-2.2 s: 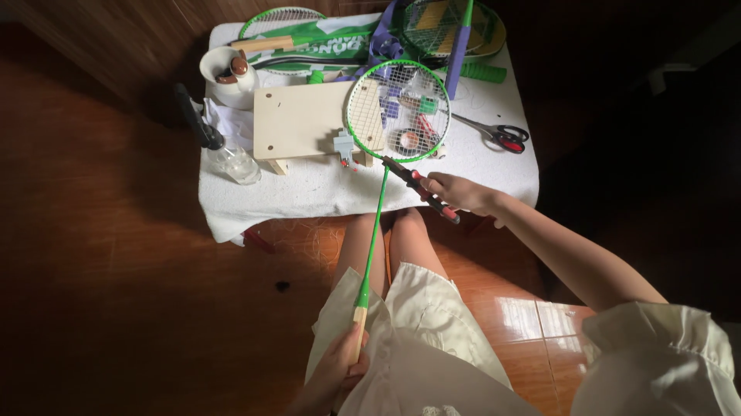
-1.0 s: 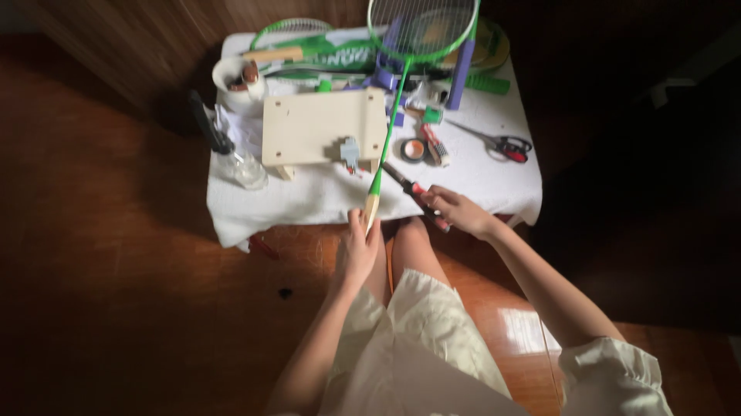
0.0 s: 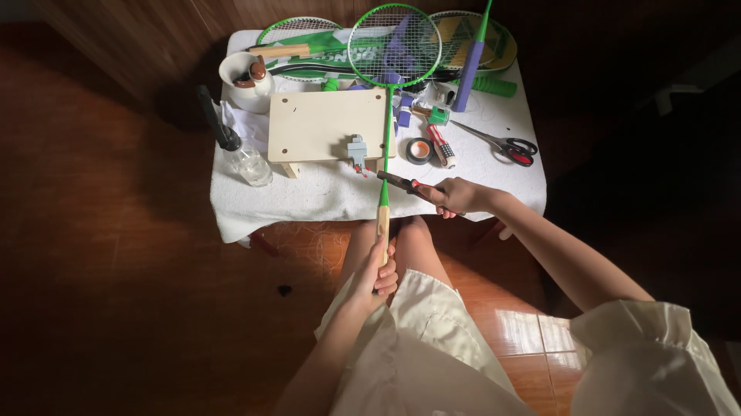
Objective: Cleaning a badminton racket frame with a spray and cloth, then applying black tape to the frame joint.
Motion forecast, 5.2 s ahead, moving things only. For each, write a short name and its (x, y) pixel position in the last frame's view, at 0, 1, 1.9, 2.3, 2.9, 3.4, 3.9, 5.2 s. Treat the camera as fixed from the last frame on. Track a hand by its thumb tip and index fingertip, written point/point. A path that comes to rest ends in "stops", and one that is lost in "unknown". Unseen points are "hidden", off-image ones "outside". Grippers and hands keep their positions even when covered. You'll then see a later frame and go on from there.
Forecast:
green and white badminton racket with bare wooden handle: (389, 112) (376, 114) (385, 114) (384, 114) (390, 105) (376, 70) (353, 102) (412, 156)
red and black pliers: (413, 187) (437, 197) (414, 186) (414, 184) (418, 180) (498, 179) (486, 166) (495, 173)
left hand: (382, 240)/(391, 255) (370, 242)/(370, 245) (391, 258)/(374, 247) (383, 243)/(387, 254) (381, 234)/(384, 248) (350, 248)/(357, 278) (345, 293)/(346, 322) (415, 311)/(410, 295)
right hand: (418, 187)/(443, 213) (447, 202)/(449, 214) (416, 187)/(435, 203) (412, 183)/(438, 206) (424, 181)/(439, 202) (492, 190)/(501, 196) (480, 176)/(503, 165) (396, 250)/(390, 235)

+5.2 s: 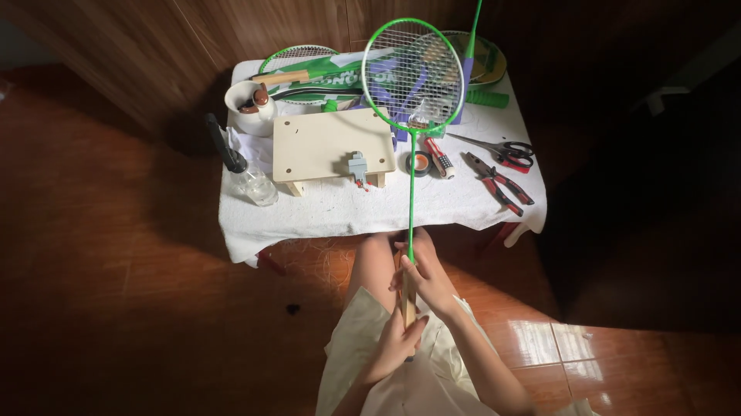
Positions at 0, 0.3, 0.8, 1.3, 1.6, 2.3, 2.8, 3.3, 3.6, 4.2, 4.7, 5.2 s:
green and white badminton racket with bare wooden handle: (412, 165) (393, 165) (402, 153) (350, 149) (357, 163) (333, 190) (307, 209) (328, 176) (382, 132) (371, 130) (379, 152) (365, 159)
roll of black tape: (419, 163) (419, 163) (419, 163) (419, 163) (419, 163) (419, 163) (411, 163) (411, 159) (415, 201) (421, 187) (422, 186) (416, 187)
left hand: (424, 319)/(418, 303) (420, 320)/(416, 311) (373, 250)/(366, 228) (371, 208)/(378, 222) (368, 216)/(378, 230) (351, 243)/(359, 256) (329, 255)/(339, 270) (353, 232)/(361, 237) (400, 193)/(402, 172) (405, 188)/(407, 191) (397, 184)/(415, 193) (401, 191)/(407, 197)
right hand: (402, 257)/(395, 244) (395, 255)/(385, 243) (395, 262)/(389, 252) (431, 193)/(429, 181) (493, 178)/(486, 179) (450, 136)/(441, 132) (414, 165)/(415, 158) (420, 161)/(428, 144) (436, 195)/(441, 179) (438, 220)/(433, 192) (427, 218)/(448, 191) (442, 201)/(446, 195)

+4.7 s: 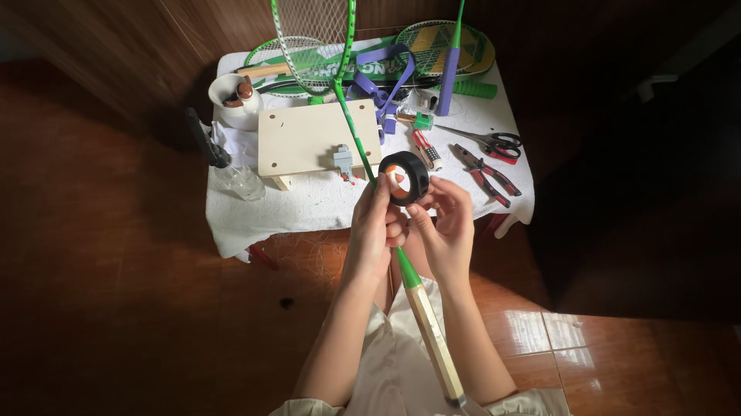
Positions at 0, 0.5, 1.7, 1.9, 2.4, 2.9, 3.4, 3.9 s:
green and white badminton racket with bare wooden handle: (359, 144) (345, 151) (359, 150) (344, 147) (348, 143) (348, 144) (346, 140) (383, 139)
roll of black tape: (403, 178) (397, 179) (392, 172) (387, 166) (393, 171) (396, 172) (376, 171) (402, 166)
left hand: (378, 177)/(397, 186) (381, 183)/(388, 189) (373, 176)/(389, 185) (369, 171)/(381, 182) (373, 174)/(383, 185) (379, 177)/(386, 183) (356, 172)/(371, 182) (386, 167)/(397, 178)
right hand: (408, 211)/(430, 183) (424, 194)/(428, 187) (433, 156)/(452, 128) (421, 182)/(425, 161) (417, 191)/(424, 186) (422, 185)/(428, 180) (435, 140)/(446, 117) (420, 183)/(422, 175)

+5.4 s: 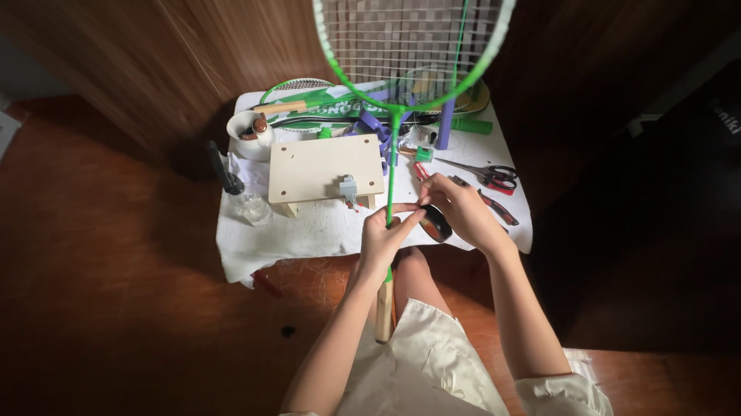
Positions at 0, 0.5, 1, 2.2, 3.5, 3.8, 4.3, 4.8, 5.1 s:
green and white badminton racket with bare wooden handle: (394, 158) (350, 158) (347, 167) (389, 214) (382, 228) (383, 228) (382, 229) stops
roll of black tape: (434, 223) (400, 217) (405, 215) (423, 220) (418, 214) stops
left hand: (421, 215)/(421, 208) (392, 205)/(392, 204) (392, 211)/(392, 211) (382, 229)/(389, 230) (378, 226)/(382, 238) (378, 227)/(384, 235) (376, 226)/(387, 235) (370, 218)/(385, 238) (373, 217)/(387, 234)
right hand: (428, 200)/(425, 194) (413, 207)/(397, 195) (406, 213)/(401, 204) (415, 222)/(409, 220) (400, 222)/(396, 217) (400, 222)/(396, 216) (398, 220)/(395, 215) (399, 223)/(396, 218) (398, 222)/(392, 214)

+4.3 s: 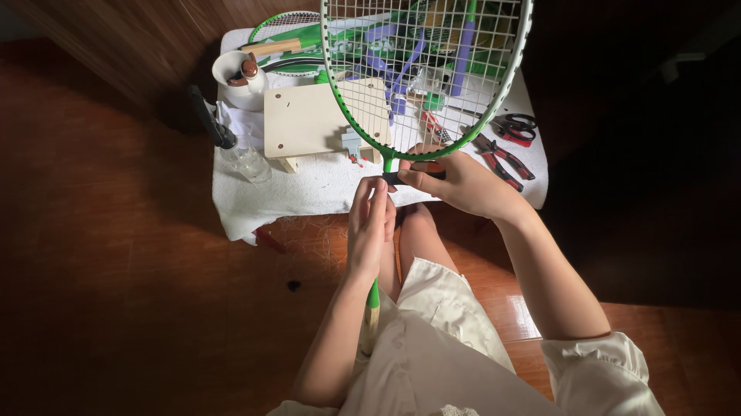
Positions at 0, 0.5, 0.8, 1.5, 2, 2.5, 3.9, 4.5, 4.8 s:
green and white badminton racket with bare wooden handle: (387, 187) (386, 194) (387, 193) (391, 186) (388, 183) (385, 185) (377, 154) (376, 163) (372, 166)
roll of black tape: (426, 170) (426, 170) (426, 170) (434, 166) (432, 163) (428, 163) (427, 146) (417, 149) (413, 151)
left hand: (381, 184)/(392, 194) (374, 175)/(391, 197) (378, 174)/(392, 193) (399, 188)/(384, 166) (397, 189)/(385, 169) (392, 190)/(383, 170) (387, 159)/(377, 155) (377, 163)/(380, 158) (372, 164)/(378, 156)
right hand: (406, 178)/(402, 172) (406, 181)/(403, 176) (405, 180)/(399, 171) (412, 175)/(408, 170) (411, 174)/(406, 165) (406, 173)/(402, 171) (413, 164)/(406, 136) (398, 164)/(403, 136) (394, 165)/(397, 138)

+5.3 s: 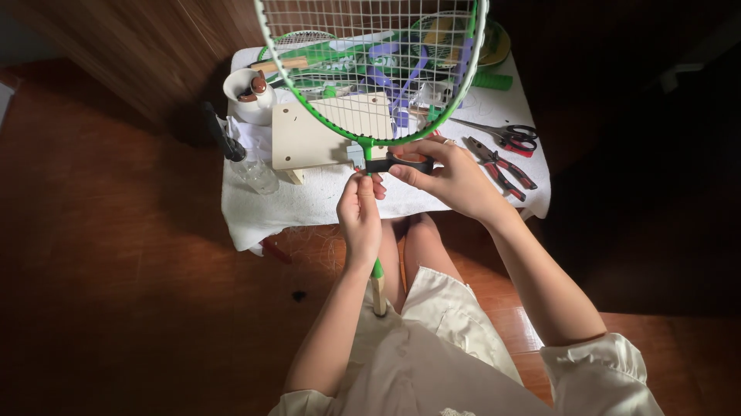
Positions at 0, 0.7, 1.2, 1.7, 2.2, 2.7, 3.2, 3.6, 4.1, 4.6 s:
green and white badminton racket with bare wooden handle: (369, 177) (369, 179) (365, 146) (363, 150) (358, 150) (356, 152) stops
roll of black tape: (410, 163) (413, 166) (408, 136) (407, 135) (405, 134) (397, 136) (392, 140) (393, 139) (390, 135) (399, 149)
left hand: (367, 179)/(380, 184) (380, 191)/(372, 185) (369, 154)/(373, 153) (364, 157)/(369, 155) (358, 156)/(370, 159) (350, 151)/(365, 159) (355, 160)/(358, 161) (356, 159)/(360, 161) (354, 161)/(363, 161) (360, 161)/(362, 157)
right hand: (395, 173)/(398, 153) (394, 178)/(384, 159) (391, 150)/(390, 123) (388, 144)/(393, 124) (384, 143)/(392, 126) (378, 146)/(386, 130) (372, 150)/(382, 135) (371, 149)/(382, 132) (370, 148)/(382, 132) (384, 159)/(372, 142)

